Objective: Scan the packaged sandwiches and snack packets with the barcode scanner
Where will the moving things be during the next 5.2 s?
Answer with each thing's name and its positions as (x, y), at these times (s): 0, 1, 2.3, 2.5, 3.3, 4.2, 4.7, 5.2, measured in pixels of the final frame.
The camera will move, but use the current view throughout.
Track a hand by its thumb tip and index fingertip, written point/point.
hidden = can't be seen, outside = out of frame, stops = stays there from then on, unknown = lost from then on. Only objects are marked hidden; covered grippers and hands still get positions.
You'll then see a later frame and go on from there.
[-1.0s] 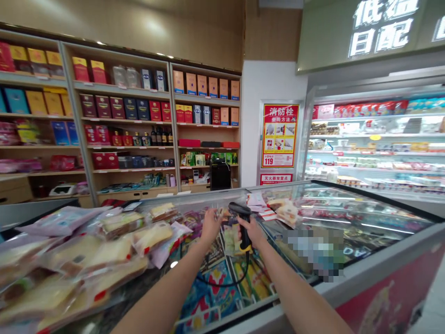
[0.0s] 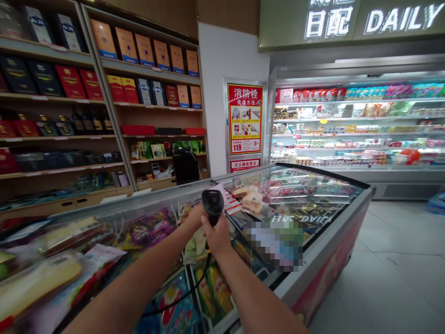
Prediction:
black and yellow barcode scanner: (212, 206) (214, 210) (201, 233) (200, 234) outside (122, 281) (226, 219) (219, 226)
pale pink snack packet: (225, 196) (197, 212) (168, 209) (167, 211) outside outside stops
pale pink snack packet: (193, 228) (193, 228) (193, 228) (193, 228) (193, 228) (193, 228) (205, 228) (187, 228)
left hand: (209, 213)/(208, 214) (197, 214)/(193, 214) (174, 221)/(167, 215) (175, 222)/(168, 216) outside outside (208, 218)/(200, 219) unknown
right hand: (201, 217)/(205, 211) (204, 217)/(209, 218) (189, 237)/(197, 238) (189, 237)/(197, 238) outside (91, 297)/(113, 286) (216, 220)/(220, 225) (210, 225)/(214, 230)

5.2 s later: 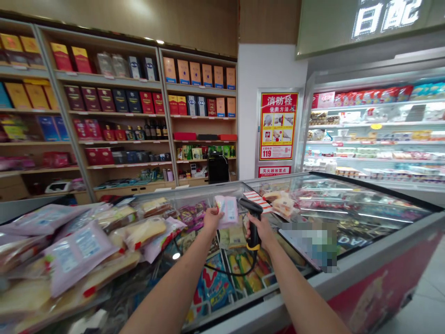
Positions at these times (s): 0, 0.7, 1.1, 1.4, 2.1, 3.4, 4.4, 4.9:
black and yellow barcode scanner: (253, 216) (246, 225) (245, 225) (230, 226) (116, 246) (279, 206) (272, 207) (267, 207)
pale pink snack packet: (234, 210) (219, 205) (218, 205) (205, 204) (65, 227) hidden hidden hidden
right hand: (246, 214)/(249, 220) (237, 225)/(241, 234) (236, 225)/(240, 231) (220, 227)/(225, 228) (96, 256)/(112, 252) (268, 208)/(263, 212) (261, 212)/(262, 205) (258, 214)/(261, 203)

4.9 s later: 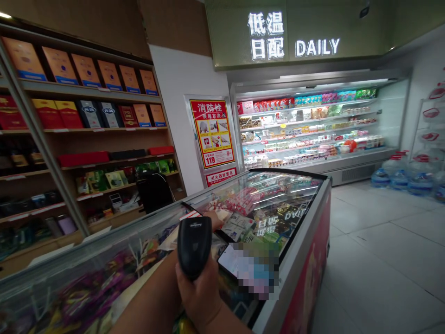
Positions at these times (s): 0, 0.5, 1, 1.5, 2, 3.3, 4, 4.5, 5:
black and yellow barcode scanner: (194, 247) (203, 245) (180, 269) (170, 292) (145, 273) (133, 303) outside outside (144, 294)
square sandwich in clear wrapper: hidden hidden outside outside (74, 301) (99, 284) outside outside outside
right hand: (180, 267)/(185, 244) (185, 264)/(189, 259) (163, 279)/(175, 276) (155, 305)/(166, 293) (126, 291)/(145, 281) (110, 328)/(127, 320) outside unknown

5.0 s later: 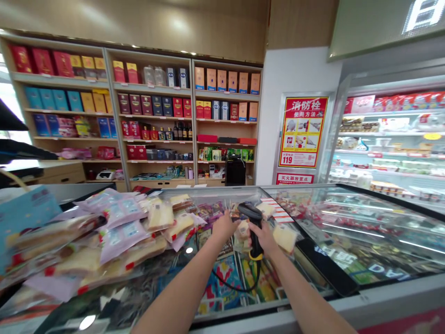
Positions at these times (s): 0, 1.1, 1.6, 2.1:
black and yellow barcode scanner: (254, 223) (260, 232) (256, 228) (191, 223)
wrapped white bread sandwich: (243, 228) (241, 210) (237, 207) hidden
left hand: (237, 223)/(229, 215) (231, 209)/(230, 209) (227, 207)/(227, 208) unknown
right hand: (246, 222)/(248, 225) (253, 232)/(254, 235) (248, 230)/(251, 235) (181, 225)/(186, 229)

